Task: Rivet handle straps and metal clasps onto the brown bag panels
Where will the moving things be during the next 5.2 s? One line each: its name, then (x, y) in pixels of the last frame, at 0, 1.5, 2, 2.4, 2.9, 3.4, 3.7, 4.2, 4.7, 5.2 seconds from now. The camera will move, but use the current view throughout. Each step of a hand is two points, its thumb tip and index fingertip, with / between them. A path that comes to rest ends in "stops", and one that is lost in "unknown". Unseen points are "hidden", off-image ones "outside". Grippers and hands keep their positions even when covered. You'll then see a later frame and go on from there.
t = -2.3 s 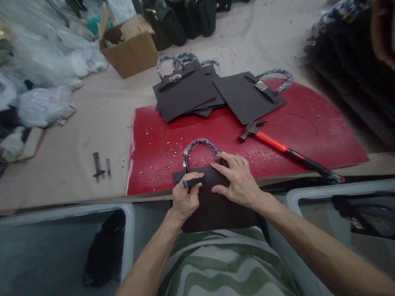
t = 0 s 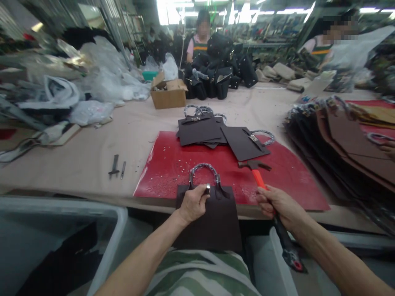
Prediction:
claw hammer with orange and black handle: (267, 197) (265, 184) (265, 184) (265, 184) (265, 184) (265, 184) (265, 184) (265, 184) (263, 183) (265, 190)
plain brown bag panel with handle: (209, 217) (205, 215) (201, 207) (206, 213) (204, 215) (204, 218) (205, 218) (206, 219) (209, 215) (209, 215)
flat dark metal punch: (207, 190) (209, 186) (135, 163) stops
thin round metal punch: (123, 169) (123, 169) (138, 170) (151, 172) (169, 174) (198, 185) (197, 185) (199, 187) (202, 189) (206, 191)
left hand: (206, 193)/(210, 189) (212, 192)/(213, 189) (133, 161)/(132, 166) (126, 165)/(121, 165) (171, 167)/(167, 165) (200, 184)/(201, 185) (200, 185)/(202, 186) (202, 188)/(204, 188) (205, 190)/(207, 190) (206, 191)/(209, 192)
right hand: (257, 184)/(263, 193) (204, 198)/(202, 183) (206, 200)/(207, 181) (205, 201)/(207, 183) (203, 205)/(207, 183) (204, 205)/(207, 183) (205, 205)/(207, 183) (206, 205)/(207, 185) (258, 184)/(262, 181) (259, 181)/(261, 192)

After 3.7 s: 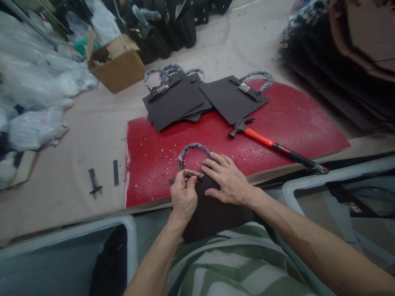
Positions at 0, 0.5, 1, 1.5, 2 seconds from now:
claw hammer with orange and black handle: (270, 144) (270, 144) (267, 143) (273, 157) (333, 141)
thin round metal punch: (191, 173) (194, 176) (197, 177) (201, 179) (202, 176)
left hand: (193, 175)/(195, 175) (196, 178)/(198, 177) (200, 179)/(203, 178) (202, 179)/(206, 179) (202, 179)/(206, 178)
right hand: (206, 193)/(202, 168) (207, 192)/(201, 170) (261, 148)/(266, 142) (264, 152)/(269, 164) (264, 183)/(276, 191)

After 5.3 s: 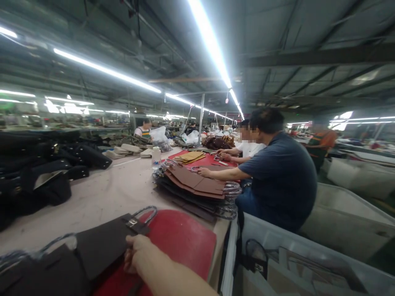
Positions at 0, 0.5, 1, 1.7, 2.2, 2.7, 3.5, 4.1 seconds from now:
brown bag panel with handle and metal clasp: (110, 244) outside hidden outside outside outside outside outside

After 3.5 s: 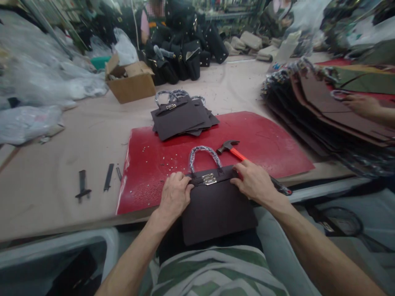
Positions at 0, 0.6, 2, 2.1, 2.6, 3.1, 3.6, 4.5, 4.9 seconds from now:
metal punch with cross guide: (82, 185) (82, 185) (77, 180) (68, 178) (154, 179) (169, 188) (172, 189) stops
left hand: (190, 184)/(190, 182) (189, 184)/(191, 182) (87, 172)/(78, 180) (87, 175)/(81, 181) (167, 183)/(163, 178) (181, 187)/(177, 183) (183, 189)/(180, 184) (184, 188)/(183, 185) (184, 188)/(184, 185)
right hand: (232, 179)/(235, 172) (228, 177)/(226, 174) (192, 196)/(191, 175) (192, 196)/(191, 176) (192, 199)/(190, 176) (191, 198)/(190, 176) (192, 198)/(190, 176) (192, 194)/(196, 165) (192, 194)/(195, 165)

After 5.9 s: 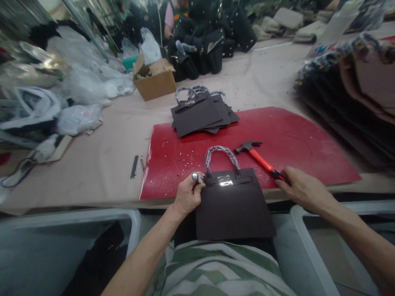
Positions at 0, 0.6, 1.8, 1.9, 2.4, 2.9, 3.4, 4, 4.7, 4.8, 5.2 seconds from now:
claw hammer with orange and black handle: (270, 169) (272, 183) (284, 167) stops
brown bag panel with handle and metal clasp: (233, 205) (233, 205) (231, 209) (227, 210) (213, 212) (209, 206) stops
metal punch with cross guide: (197, 178) (202, 175) (187, 176) (179, 175) (210, 172) (215, 180) (216, 178) (213, 174) (214, 178) (214, 180) (217, 183)
left hand: (200, 183)/(204, 181) (202, 183)/(206, 181) (196, 180)/(198, 177) (191, 177)/(192, 174) (219, 177)/(221, 175) (223, 183)/(224, 181) (224, 181)/(226, 180) (222, 179)/(222, 177) (226, 184)/(225, 182) stops
right hand: (278, 180)/(285, 180) (271, 188)/(281, 197) (242, 192)/(243, 170) (239, 193)/(242, 171) (224, 199)/(227, 174) (227, 198)/(228, 175) stops

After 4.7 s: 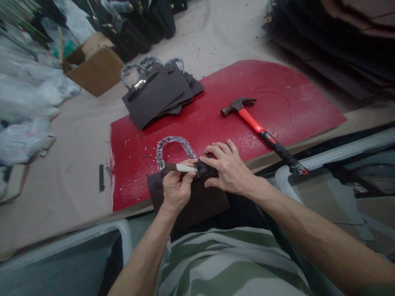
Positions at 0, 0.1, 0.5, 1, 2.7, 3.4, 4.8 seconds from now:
claw hammer with orange and black handle: (260, 131) (260, 131) (260, 131) (260, 131) (269, 137) (300, 174) (240, 132)
metal punch with cross guide: (179, 167) (179, 169) (185, 171) (187, 178) (199, 163) (204, 162) (77, 193)
left hand: (193, 170)/(193, 167) (194, 171)/(194, 167) (197, 172)/(197, 167) (198, 174)/(199, 171) (201, 170)/(205, 166) (202, 170)/(206, 168) (81, 198)/(80, 205)
right hand: (206, 184)/(200, 159) (206, 183)/(200, 159) (205, 183)/(200, 160) (206, 182)/(201, 159) (252, 137)/(255, 137) (320, 181)/(322, 198) (205, 176)/(197, 156)

